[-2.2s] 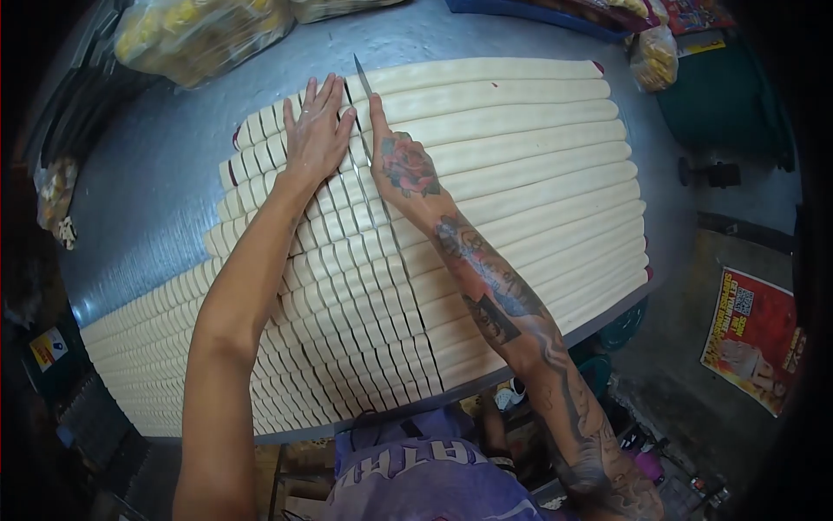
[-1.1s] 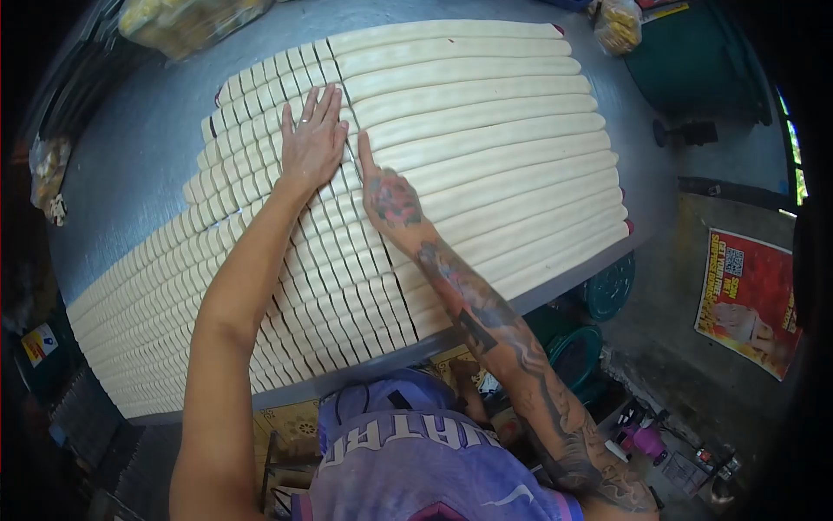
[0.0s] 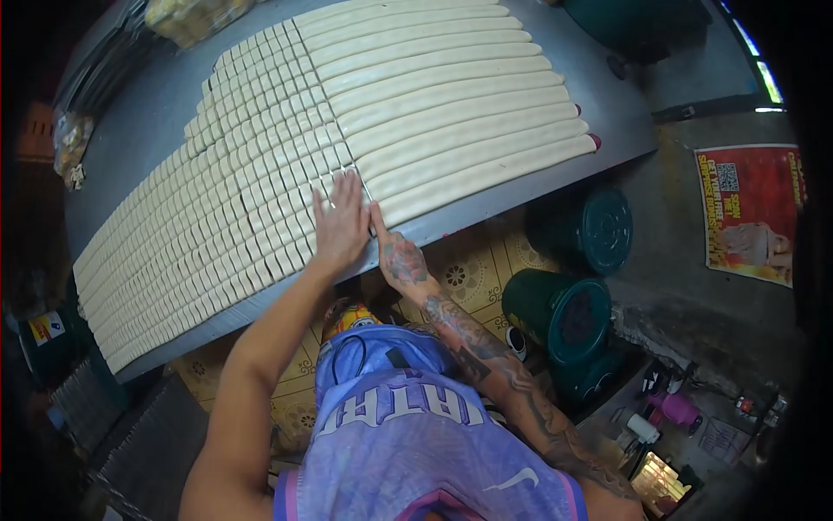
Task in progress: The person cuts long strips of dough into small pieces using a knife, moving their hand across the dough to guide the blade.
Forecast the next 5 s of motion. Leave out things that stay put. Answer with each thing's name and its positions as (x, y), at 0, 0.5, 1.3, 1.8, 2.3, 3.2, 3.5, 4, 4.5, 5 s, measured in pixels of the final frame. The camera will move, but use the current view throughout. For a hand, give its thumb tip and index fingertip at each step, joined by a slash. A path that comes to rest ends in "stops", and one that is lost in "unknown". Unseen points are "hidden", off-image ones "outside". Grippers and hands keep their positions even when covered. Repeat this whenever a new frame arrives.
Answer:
kitchen knife: (372, 206) (405, 231) (303, 12) (298, 10) (317, 49) (367, 160) (383, 199) (426, 232) (326, 29) (311, 9)
left hand: (365, 207)/(355, 173) (366, 212)/(353, 180) (295, 29)/(289, 15) (298, 31)/(295, 16) (311, 59)/(307, 41) (350, 145)/(341, 117) (375, 209)/(366, 177) (361, 207)/(349, 177) (304, 42)/(295, 29) (308, 27)/(305, 13)
right hand: (384, 247)/(378, 203) (414, 278)/(412, 237) (313, 39)/(308, 18) (299, 33)/(305, 8) (325, 82)/(324, 47) (380, 205)/(375, 161) (395, 244)/(393, 199) (434, 279)/(438, 235) (336, 57)/(336, 30) (317, 36)/(318, 14)

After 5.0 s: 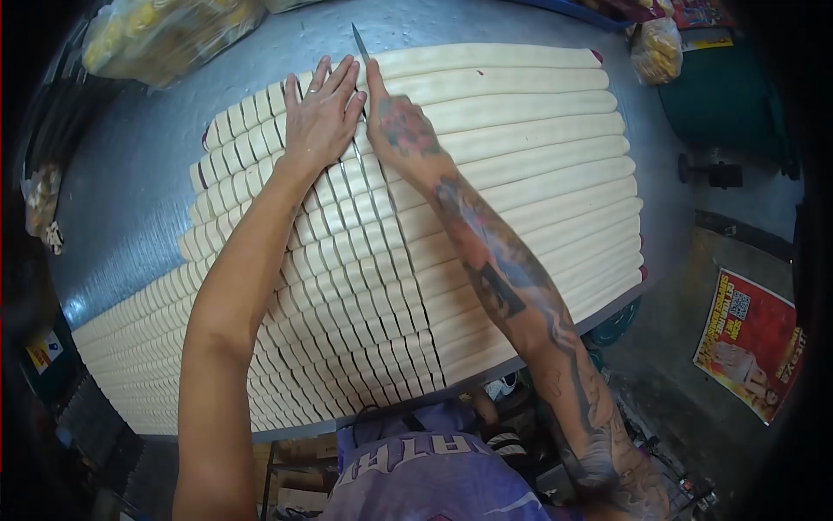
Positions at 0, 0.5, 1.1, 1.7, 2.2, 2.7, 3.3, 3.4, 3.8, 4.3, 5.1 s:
kitchen knife: (368, 63) (393, 145) (429, 257) (454, 360) (470, 415) (461, 232) (393, 70) (387, 59) (398, 98) (434, 214) (468, 358)
left hand: (359, 95)/(354, 62) (357, 103)/(349, 69) (411, 253)/(403, 214) (433, 328)/(429, 298) (448, 377)/(446, 356) (403, 233)/(387, 195) (377, 88)/(369, 53) (376, 93)/(375, 59) (376, 93)/(371, 60) (403, 183)/(395, 142) (448, 325)/(447, 297)
right hand: (376, 121)/(379, 73) (401, 211)/(401, 154) (435, 305)/(442, 261) (454, 390)/(463, 361) (469, 442)/(474, 420) (463, 281)/(478, 233) (397, 134)/(406, 80) (388, 115)/(399, 62) (398, 160)/(409, 101) (440, 272)/(443, 220) (468, 386)/(478, 362)

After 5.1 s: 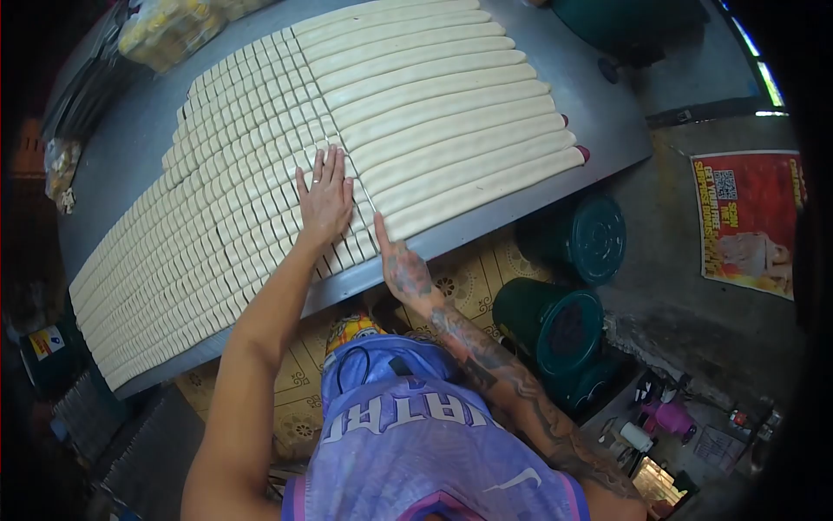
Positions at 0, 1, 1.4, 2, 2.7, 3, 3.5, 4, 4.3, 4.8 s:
kitchen knife: (376, 215) (367, 132) (304, 20) (296, 16) (316, 58) (339, 99) (367, 159) (400, 234) (441, 297) (348, 61)
left hand: (347, 178)/(339, 149) (310, 157)/(300, 133) (294, 38)/(285, 25) (295, 39)/(293, 26) (316, 80)/(311, 58) (324, 96)/(316, 74) (361, 170)/(351, 140) (388, 232)/(378, 200) (381, 229)/(370, 198) (309, 76)/(301, 62)
right hand: (390, 258)/(384, 213) (375, 168)/(378, 128) (320, 51)/(309, 24) (295, 40)/(301, 14) (325, 95)/(324, 53) (353, 142)/(348, 99) (378, 200)/(376, 155) (410, 276)/(407, 235) (463, 329)/(429, 300) (358, 95)/(357, 62)

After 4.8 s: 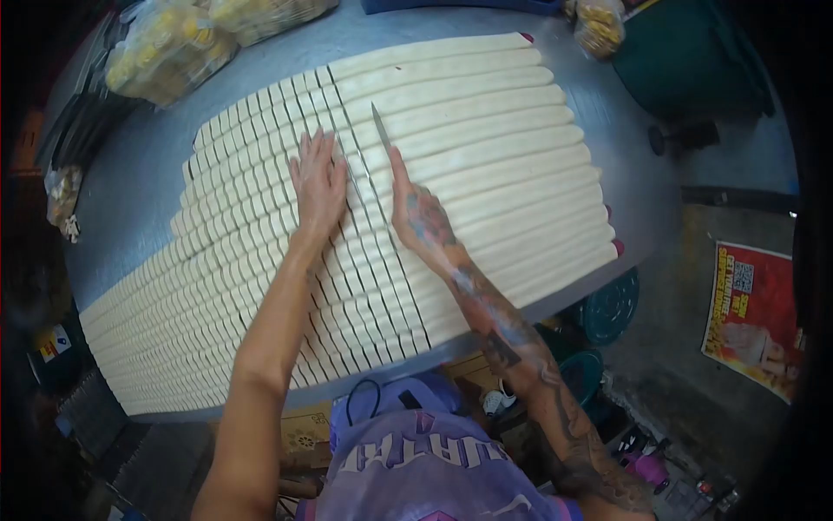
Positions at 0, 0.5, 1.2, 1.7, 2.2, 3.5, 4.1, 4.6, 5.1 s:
kitchen knife: (389, 147) (345, 67) (364, 126) (392, 200) (424, 292) (379, 91) (352, 55) (376, 115) (401, 181)
left hand: (341, 158)/(331, 133) (334, 80)/(324, 57) (349, 124)/(342, 94) (382, 209)/(375, 174) (413, 293)/(409, 261) (346, 95)/(333, 71) (349, 84)/(346, 61) (357, 113)/(350, 84) (389, 182)/(379, 148)
right hand: (399, 196)/(401, 150) (352, 113)/(356, 72) (375, 175)/(372, 130) (401, 245)/(403, 199) (433, 332)/(432, 296) (394, 138)/(392, 93) (354, 94)/(360, 55) (387, 164)/(388, 118) (414, 230)/(409, 184)

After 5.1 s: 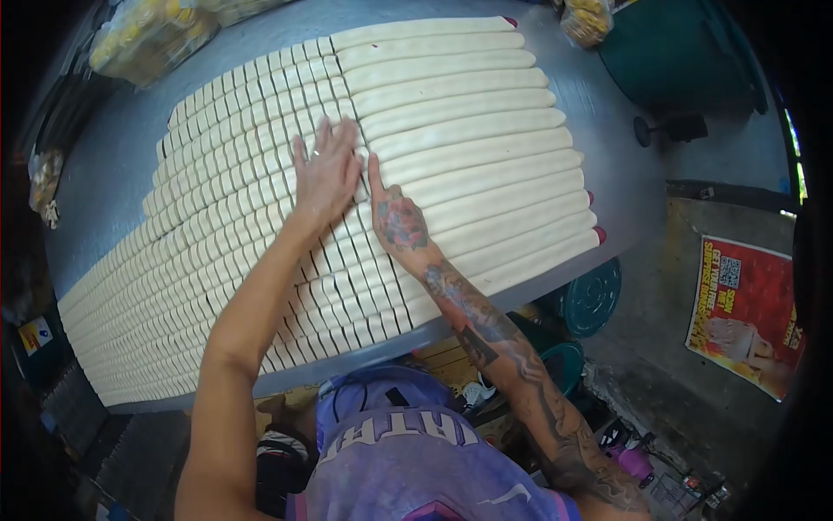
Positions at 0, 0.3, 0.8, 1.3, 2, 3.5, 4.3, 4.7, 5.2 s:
kitchen knife: (371, 156) (393, 223) (412, 279) (451, 386) (355, 48) (387, 156) (429, 284) (448, 348) (399, 122)
left hand: (358, 157)/(350, 122) (364, 181)/(351, 146) (392, 274)/(385, 240) (410, 317)/(402, 286) (335, 58)/(322, 36) (369, 142)/(361, 109) (406, 264)/(398, 231) (424, 312)/(420, 283) (356, 131)/(343, 102)
right hand: (384, 208)/(379, 160) (405, 270)/(403, 226) (418, 323)/(419, 285) (456, 412)/(463, 384) (367, 102)/(364, 54) (400, 211)/(398, 158) (439, 328)/(439, 288) (452, 387)/(454, 355) (409, 170)/(413, 124)

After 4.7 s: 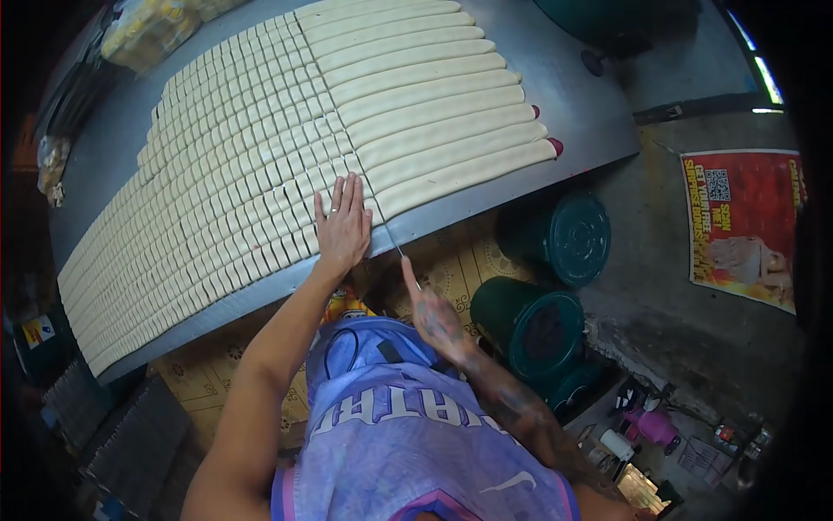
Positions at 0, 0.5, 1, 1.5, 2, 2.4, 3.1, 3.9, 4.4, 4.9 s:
kitchen knife: (402, 258) (330, 54) (305, 7) (301, 5) (322, 47) (339, 83) (382, 181) (443, 222) (357, 43) (316, 4)
left hand: (367, 212)/(358, 179) (299, 67)/(290, 51) (298, 20)/(292, 7) (297, 23)/(294, 10) (314, 54)/(310, 35) (331, 89)/(324, 65) (366, 180)/(359, 150) (380, 215)/(368, 181) (309, 58)/(303, 44) (305, 16)/(297, 6)
right hand: (414, 306)/(409, 264) (339, 85)/(341, 53) (314, 38)/(310, 8) (303, 31)/(307, 5) (332, 84)/(328, 47) (353, 126)/(350, 86) (394, 224)/(392, 180) (445, 260)/(454, 219) (363, 72)/(368, 43) (322, 34)/(322, 7)

